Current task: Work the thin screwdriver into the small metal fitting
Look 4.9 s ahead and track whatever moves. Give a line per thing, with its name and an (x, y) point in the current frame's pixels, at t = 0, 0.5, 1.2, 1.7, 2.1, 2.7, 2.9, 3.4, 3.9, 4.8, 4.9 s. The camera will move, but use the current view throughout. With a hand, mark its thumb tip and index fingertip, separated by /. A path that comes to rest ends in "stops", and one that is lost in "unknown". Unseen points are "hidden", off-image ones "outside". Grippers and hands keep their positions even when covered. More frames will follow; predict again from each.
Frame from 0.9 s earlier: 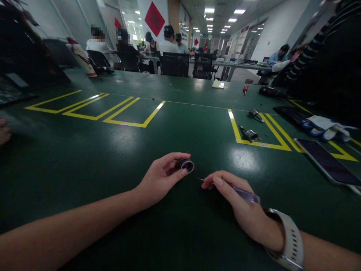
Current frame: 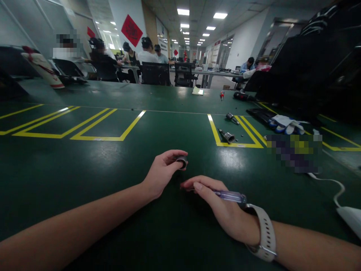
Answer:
thin screwdriver with purple handle: (217, 194) (217, 181) (211, 185) (211, 207) (209, 185) (206, 186) (211, 184) (211, 188) (204, 204) (202, 197) (202, 197)
tiny dark screw: hidden hidden (183, 192) (172, 182) (172, 182) (172, 182) (172, 182) (174, 195) (170, 174) hidden hidden
left hand: (184, 164)/(187, 154) (183, 167)/(186, 157) (181, 169)/(184, 156) (183, 168)/(181, 155) (180, 165)/(179, 154) (179, 164)/(180, 152) (179, 165)/(180, 153) (179, 166)/(180, 154) (179, 165)/(179, 155) (181, 170)/(184, 158) (182, 170)/(184, 158)
right hand: (194, 182)/(181, 187) (198, 168)/(186, 179) (191, 176)/(193, 195) (190, 190)/(189, 198) (193, 178)/(185, 185) (191, 182)/(187, 190) (197, 180)/(193, 189) (197, 186)/(195, 199) (193, 197)/(182, 197) (193, 192)/(182, 191) (194, 191)/(182, 190)

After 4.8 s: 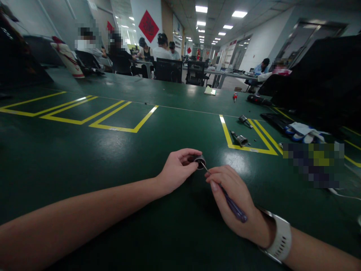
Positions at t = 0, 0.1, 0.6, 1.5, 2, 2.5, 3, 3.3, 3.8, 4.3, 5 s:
small cylindrical metal fitting: (200, 162) (200, 162) (200, 165) (198, 163) (198, 161) (196, 160) (169, 130) (161, 121) stops
thin screwdriver with purple handle: (225, 194) (224, 194) (219, 197) (219, 197) (220, 195) (222, 194) (226, 201) (226, 201) (221, 200) (253, 144) (256, 136)
left hand: (200, 165)/(203, 154) (200, 166)/(203, 154) (202, 166)/(205, 157) (197, 166)/(205, 154) (198, 165)/(204, 153) (196, 164)/(201, 154) (169, 131)/(172, 123) (160, 124)/(163, 117) (155, 119)/(158, 114) (157, 115)/(157, 113) (162, 124)/(159, 121)
right hand: (214, 188)/(204, 185) (215, 188)/(204, 185) (211, 188)/(201, 187) (209, 189)/(201, 191) (210, 188)/(203, 192) (210, 189)/(201, 189) (216, 195)/(206, 197) (216, 197)/(206, 201) (211, 195)/(207, 203) (242, 137)/(233, 140) (245, 133)/(243, 131)

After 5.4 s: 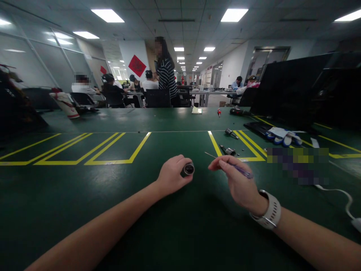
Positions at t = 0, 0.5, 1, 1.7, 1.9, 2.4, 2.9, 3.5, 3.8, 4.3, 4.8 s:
small cylindrical metal fitting: (188, 169) (206, 185) (189, 170) (191, 176) (191, 176) (192, 176) (192, 179) (193, 179) (192, 177) (192, 179) (189, 175)
thin screwdriver with purple handle: (230, 165) (225, 162) (219, 171) (217, 179) (219, 180) (216, 176) (217, 178) (218, 181) (215, 177) stops
left hand: (190, 173)/(191, 164) (212, 175)/(211, 178) (199, 174)/(193, 174) (196, 176)/(194, 179) (194, 175)/(193, 177) (195, 177)/(194, 179) (194, 178)/(194, 180) (193, 179)/(194, 181) (195, 179)/(194, 179) (195, 180)/(195, 181) (192, 177)/(192, 177)
right hand: (220, 162)/(214, 164) (227, 151)/(225, 161) (218, 168)/(214, 172) (213, 173)/(208, 180) (213, 176)/(206, 184) (215, 171)/(209, 177) (212, 173)/(206, 180) (210, 178)/(206, 186) (214, 170)/(209, 177) stops

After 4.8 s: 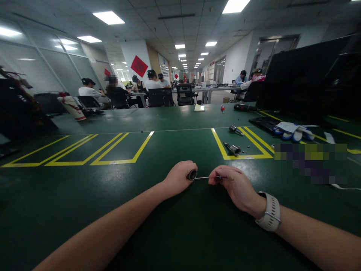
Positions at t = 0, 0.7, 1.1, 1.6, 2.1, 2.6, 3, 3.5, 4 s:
right hand: (217, 170)/(212, 178) (217, 172)/(212, 181) (214, 175)/(211, 177) (209, 179)/(206, 182) (206, 180)/(202, 182) (212, 171)/(208, 175) (208, 175)/(204, 179) (208, 176)/(204, 179) (212, 171)/(208, 175)

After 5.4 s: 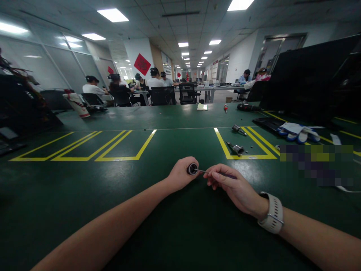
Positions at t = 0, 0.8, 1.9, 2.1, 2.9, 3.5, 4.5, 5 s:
right hand: (213, 174)/(209, 175) (214, 172)/(210, 175) (212, 175)/(208, 177) (211, 176)/(207, 179) (215, 170)/(211, 174) (213, 174)/(209, 179) (215, 172)/(212, 178) (212, 178)/(209, 184)

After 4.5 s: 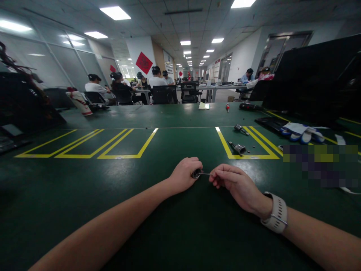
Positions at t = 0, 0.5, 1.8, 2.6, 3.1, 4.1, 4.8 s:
small cylindrical metal fitting: (196, 174) (197, 174) (195, 172) (196, 172) (196, 174) (193, 166) (183, 163)
thin screwdriver with purple handle: (220, 175) (222, 178) (218, 174) (220, 175) (219, 174) (218, 180) (217, 188)
left hand: (200, 173)/(199, 175) (199, 173)/(198, 176) (199, 172)/(198, 174) (199, 172)/(198, 174) (198, 174)/(199, 175) (199, 170)/(196, 170) (191, 168)/(186, 160)
right hand: (217, 171)/(215, 177) (215, 177)/(211, 183) (218, 171)/(214, 177) (217, 172)/(213, 179) (217, 169)/(215, 176) (217, 175)/(215, 183) (214, 187)/(209, 195)

